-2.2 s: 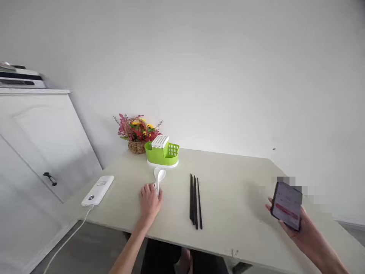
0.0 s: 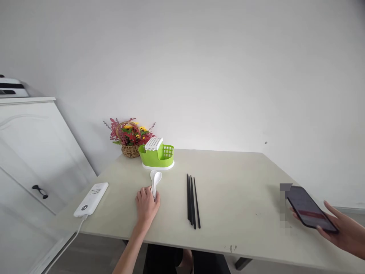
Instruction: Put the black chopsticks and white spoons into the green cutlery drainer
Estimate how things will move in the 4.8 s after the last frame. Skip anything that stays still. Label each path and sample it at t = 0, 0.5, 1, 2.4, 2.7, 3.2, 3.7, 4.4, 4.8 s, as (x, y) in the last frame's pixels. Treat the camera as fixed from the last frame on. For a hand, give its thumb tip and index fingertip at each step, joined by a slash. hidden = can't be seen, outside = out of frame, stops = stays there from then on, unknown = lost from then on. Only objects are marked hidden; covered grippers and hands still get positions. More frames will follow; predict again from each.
green cutlery drainer: (157, 155) (157, 155) (157, 155) (157, 155) (157, 155) (160, 156) (186, 153) (209, 161) (209, 161)
white spoon: (156, 183) (155, 186) (156, 183) (218, 196) (220, 201) (225, 203) (229, 206) stops
white spoon: (155, 183) (155, 186) (156, 183) (217, 197) (219, 201) (224, 204) (227, 207) stops
white spoon: (153, 183) (152, 185) (154, 182) (215, 195) (216, 199) (220, 201) (218, 198) stops
left hand: (155, 193)/(151, 190) (154, 195)/(151, 193) (153, 195)/(153, 193) (201, 197)/(203, 195) (172, 162)/(173, 161) (159, 147)/(156, 143) (191, 145)/(186, 139) (197, 163)/(196, 159) (179, 195)/(179, 198)

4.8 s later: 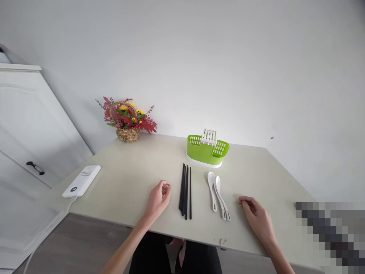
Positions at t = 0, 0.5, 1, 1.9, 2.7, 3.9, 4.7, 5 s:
left hand: (171, 186)/(170, 188) (166, 191)/(166, 194) (166, 192)/(165, 197) (166, 193)/(166, 197) (167, 193)/(167, 198) stops
right hand: (243, 203)/(240, 200) (242, 204)/(238, 202) (241, 204)/(238, 202) (242, 204)/(239, 202) (216, 165)/(218, 160) (188, 187)/(191, 189) (188, 184)/(191, 185) (188, 183)/(191, 186)

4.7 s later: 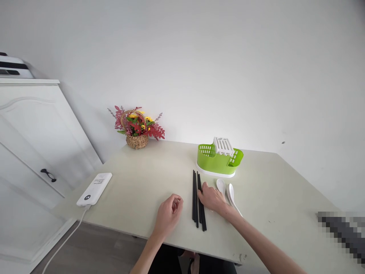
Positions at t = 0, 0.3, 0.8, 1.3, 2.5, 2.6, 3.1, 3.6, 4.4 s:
pair of black chopsticks: (202, 202) (202, 202) (203, 203) hidden (199, 180) (199, 178) (216, 128) (208, 142) (210, 141)
left hand: (183, 200)/(183, 206) (183, 200)/(183, 206) (183, 200)/(183, 205) (183, 201)/(183, 205) (192, 200)/(196, 212) (191, 196)/(195, 205) (175, 163)/(178, 166) (179, 168)/(181, 174) (180, 170)/(182, 175)

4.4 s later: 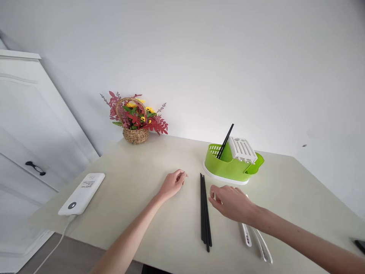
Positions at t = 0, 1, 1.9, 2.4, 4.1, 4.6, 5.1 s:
pair of black chopsticks: (206, 212) (217, 204) (193, 198) (193, 207) (222, 141) stops
pair of black chopsticks: (202, 209) (202, 209) (202, 209) (202, 209) (202, 209) (201, 201) (199, 196)
left hand: (186, 174)/(188, 179) (186, 175)/(188, 180) (184, 171)/(188, 176) (185, 174)/(187, 181) (168, 166)/(169, 167) (168, 165)/(169, 167) (173, 166)/(173, 168)
right hand: (213, 197)/(214, 201) (214, 196)/(215, 197) (187, 189)/(194, 194) (180, 162)/(185, 168) (220, 144)/(219, 146) unknown

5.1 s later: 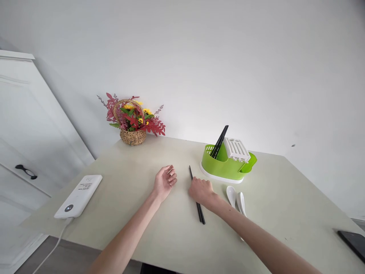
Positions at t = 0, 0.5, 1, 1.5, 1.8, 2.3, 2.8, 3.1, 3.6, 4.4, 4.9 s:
pair of black chopsticks: (197, 196) (188, 198) (189, 208) (204, 148) (217, 126) (217, 137) stops
white spoon: (242, 207) (242, 207) (242, 207) (242, 207) (242, 207) (242, 207) (242, 207) (242, 207) (247, 214) (268, 226) (273, 233)
left hand: (171, 167)/(171, 169) (183, 170)/(185, 173) (188, 174)/(189, 181) (196, 121)/(195, 125) (220, 103)/(215, 108) (226, 129)/(220, 131) (202, 133)/(198, 136) (193, 154)/(192, 159) (196, 166)/(195, 171) (278, 200)/(268, 191) (278, 225)/(262, 219)
right hand: (189, 191)/(193, 185) (184, 188)/(190, 194) (184, 199)/(188, 209) (254, 229)/(240, 218) (306, 235)/(294, 228) (298, 234)/(286, 230) (287, 234)/(279, 231) (267, 223)/(263, 225) (247, 215)/(253, 227) (266, 222)/(271, 238) (282, 231)/(275, 247)

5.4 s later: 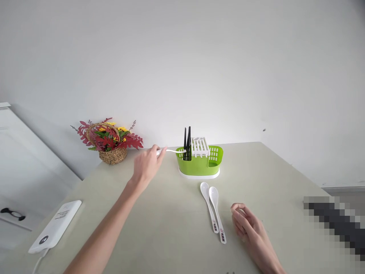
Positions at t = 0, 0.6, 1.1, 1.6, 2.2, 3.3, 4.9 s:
black smartphone: (340, 226) (340, 226) (340, 226) (351, 226) (309, 211) (302, 202) (351, 235)
white spoon: (168, 151) (182, 155) stops
left hand: (166, 149)/(159, 152) (187, 153)/(181, 155) (172, 164)/(174, 164) (174, 168)/(174, 172) (176, 169)/(177, 176) (177, 170)/(178, 177) (176, 173)/(178, 179)
right hand: (234, 210)/(233, 218) (232, 210)/(231, 219) (274, 211)/(271, 206) (345, 226)/outside (291, 212)/(314, 187) (284, 203)/(313, 183) (306, 204)/(309, 196)

